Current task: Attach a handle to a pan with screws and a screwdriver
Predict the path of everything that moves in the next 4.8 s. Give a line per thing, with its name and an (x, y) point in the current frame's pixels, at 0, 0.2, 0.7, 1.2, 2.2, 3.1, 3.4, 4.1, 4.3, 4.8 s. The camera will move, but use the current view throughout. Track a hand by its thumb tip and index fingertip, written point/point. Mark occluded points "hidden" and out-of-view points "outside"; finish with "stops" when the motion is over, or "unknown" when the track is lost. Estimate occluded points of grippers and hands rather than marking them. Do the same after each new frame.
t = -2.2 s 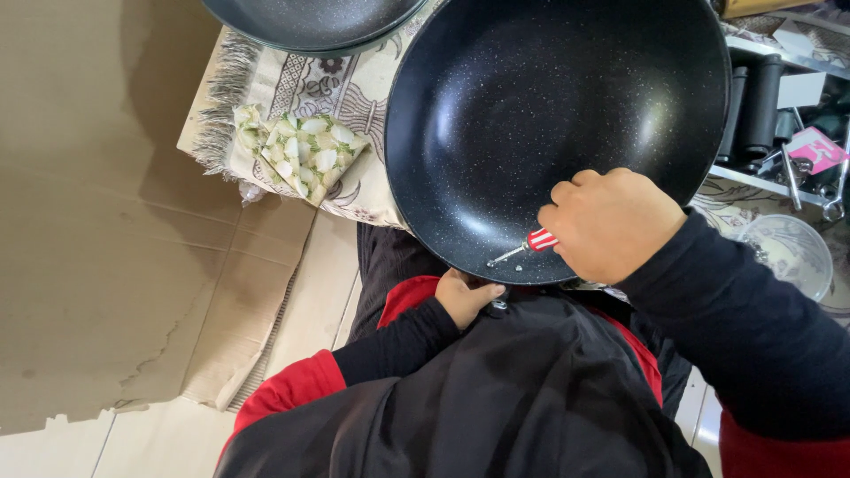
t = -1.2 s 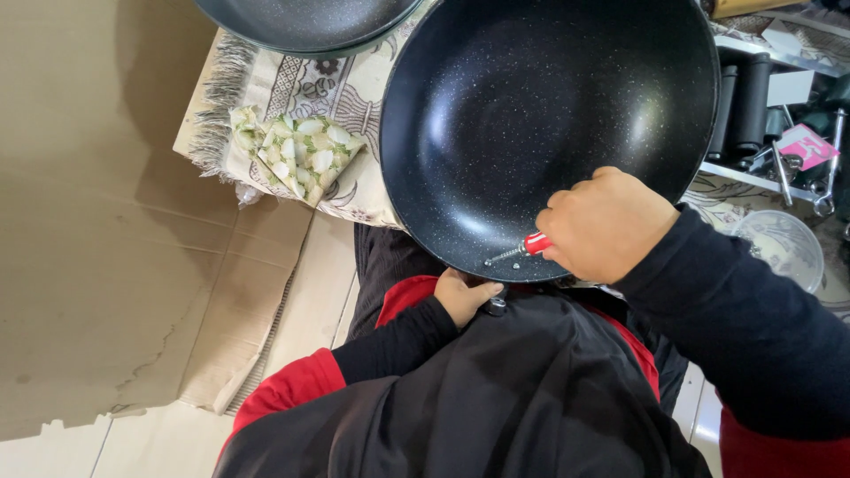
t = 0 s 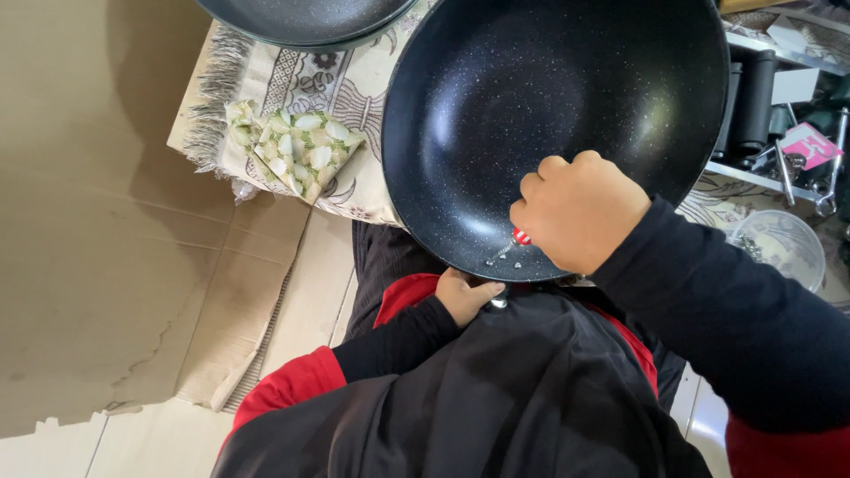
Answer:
black speckled pan with metal bracket: (555, 113) (554, 112) (537, 120) stops
red and white screwdriver: (522, 236) (529, 232) (565, 220) (564, 226) (544, 229) (534, 216) (535, 216) (534, 206) (538, 208) (536, 214)
right hand: (538, 229)/(546, 220) (542, 234)/(549, 212) (584, 212)/(613, 222) (600, 197)/(606, 226) (563, 221)/(577, 220) (554, 217)/(521, 184) (548, 213)/(533, 172) (534, 197)/(526, 156) (555, 206)/(530, 159) (554, 206)/(533, 165)

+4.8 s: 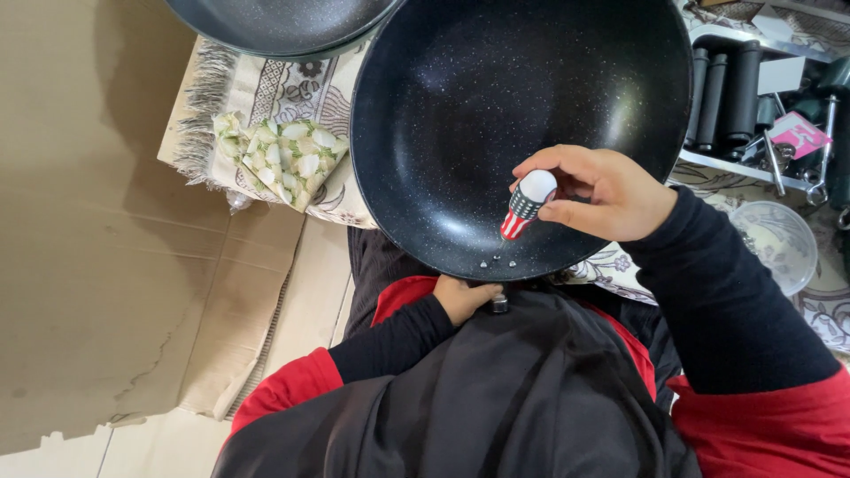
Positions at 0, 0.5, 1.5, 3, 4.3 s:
red and white screwdriver: (519, 215) (516, 219) (567, 205) (557, 205) (549, 209)
left hand: (504, 284)/(490, 262) (503, 286)/(491, 265) (503, 286)/(507, 268) (503, 287)/(507, 273) (516, 286)/(504, 264)
right hand: (537, 207)/(515, 166) (532, 211)/(517, 172) (598, 186)/(596, 154) (582, 181)/(578, 153) (573, 194)/(548, 149)

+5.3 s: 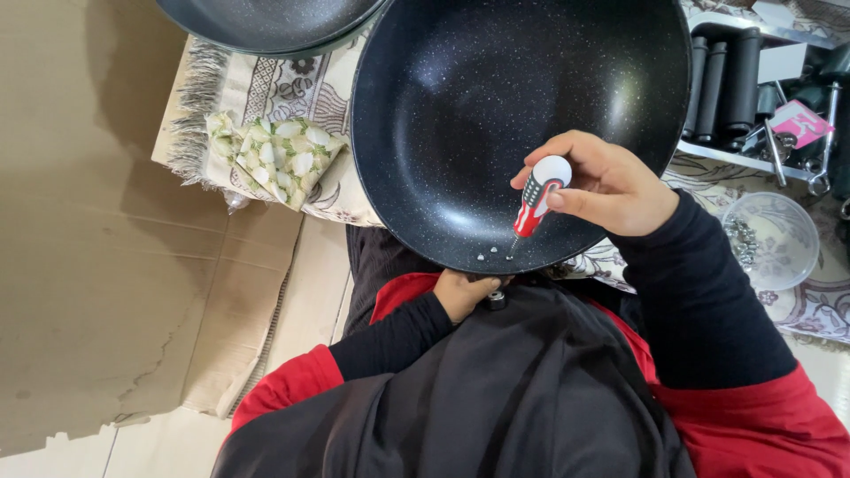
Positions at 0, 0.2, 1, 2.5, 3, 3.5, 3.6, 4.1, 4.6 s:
black speckled pan with metal bracket: (521, 110) (519, 110) (518, 111) (507, 108) (505, 108) (507, 106) (507, 108) (506, 107) (497, 110)
right hand: (544, 199)/(522, 166) (535, 208)/(538, 169) (528, 199)/(530, 170) (533, 223)/(526, 181) (524, 196)/(516, 141) (517, 208)/(516, 173) (513, 211)/(519, 178) (511, 196)/(525, 168) (518, 209)/(510, 179)

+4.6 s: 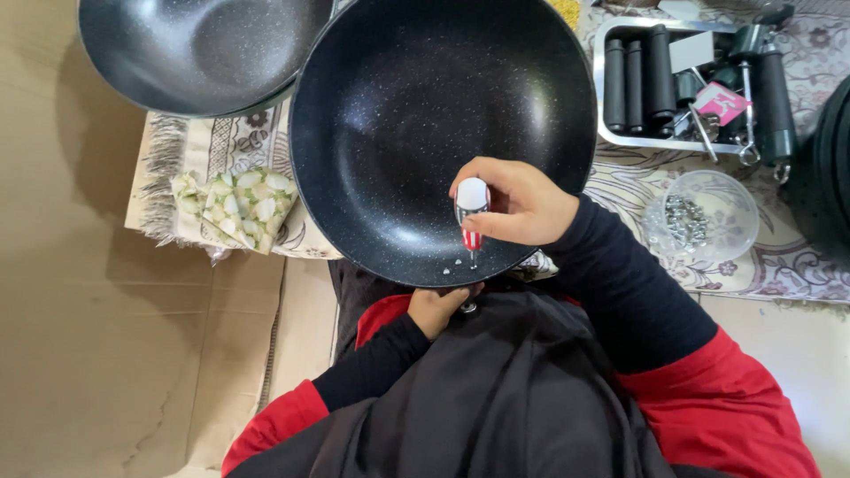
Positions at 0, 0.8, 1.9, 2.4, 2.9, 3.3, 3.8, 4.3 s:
black speckled pan with metal bracket: (444, 135) (442, 136) (444, 132) (421, 133) (408, 142) (400, 163) (397, 171) (405, 161)
red and white screwdriver: (471, 223) (475, 210) (473, 218) (580, 221) (739, 171) (737, 168) (711, 122) (683, 130)
left hand: (486, 291)/(476, 278) (482, 288)/(473, 271) (485, 285)/(472, 266) (474, 282)/(466, 269) (459, 275)/(462, 258) (477, 333)/(496, 286) (475, 341)/(488, 298) (448, 299)/(481, 297)
right hand: (458, 227)/(447, 201) (452, 196)/(449, 152) (449, 230)/(460, 184) (579, 226)/(599, 184) (716, 207)/(772, 199) (703, 199)/(731, 187) (688, 153)/(689, 137) (665, 170)/(677, 140)

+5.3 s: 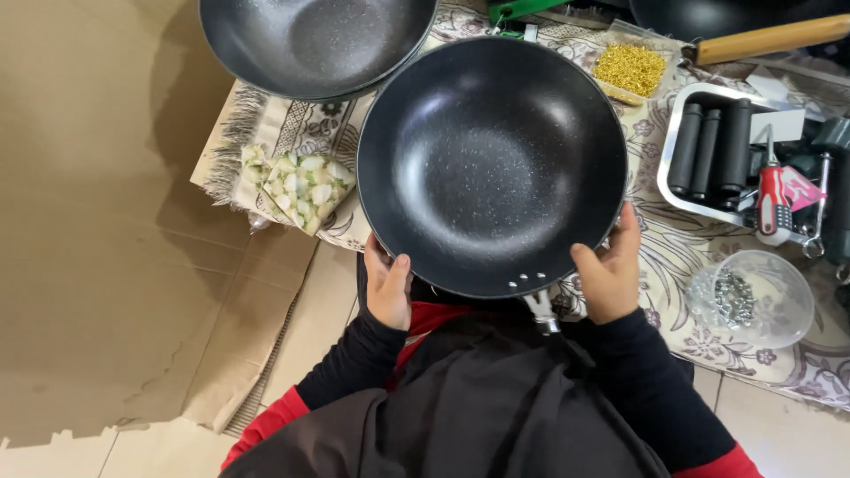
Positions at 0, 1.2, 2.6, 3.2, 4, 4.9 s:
black speckled pan with metal bracket: (491, 167) (452, 207) (434, 234) (426, 237) (433, 233) (423, 234)
red and white screwdriver: (772, 193) (772, 193) (772, 193) (744, 226) (762, 219) (770, 222)
black cylindrical pan handle: (734, 146) (734, 146) (734, 146) (734, 146) (734, 146) (715, 186)
left hand: (404, 250)/(378, 222) (536, 362)/(552, 327) (581, 318)/(582, 293) (573, 323)/(577, 303) (579, 321)/(581, 287) (571, 320)/(571, 302)
right hand: (577, 241)/(632, 196) (640, 275)/(643, 262) (826, 272)/(815, 257) (713, 254)/(734, 218) (751, 247)/(762, 234) (699, 213)/(726, 185)

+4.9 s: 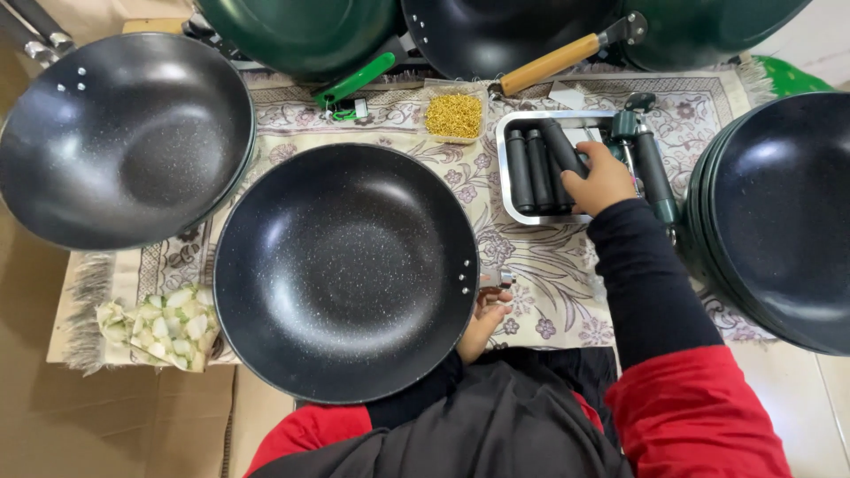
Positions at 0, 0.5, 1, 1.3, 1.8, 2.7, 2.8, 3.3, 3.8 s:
black speckled pan with metal bracket: (345, 272) (353, 261) (345, 278) (343, 278) (348, 263) (354, 247) (355, 244) (354, 238) (355, 236)
black cylindrical pan handle: (563, 151) (591, 323) (588, 361) (585, 359) (602, 345) (604, 321) (604, 317) (592, 304) (566, 314)
left hand: (503, 305)/(499, 288) (520, 314)/(518, 285) (508, 294)/(507, 266) (506, 293)/(497, 270) (505, 303)/(504, 280) (505, 300)/(509, 275) stops
right hand: (568, 176)/(580, 147) (591, 315)/(603, 281) (587, 356)/(590, 326) (583, 354)/(589, 322) (600, 352)/(610, 322) (607, 349)/(621, 318) (610, 347)/(623, 320) (604, 337)/(621, 315) (578, 345)/(581, 316)

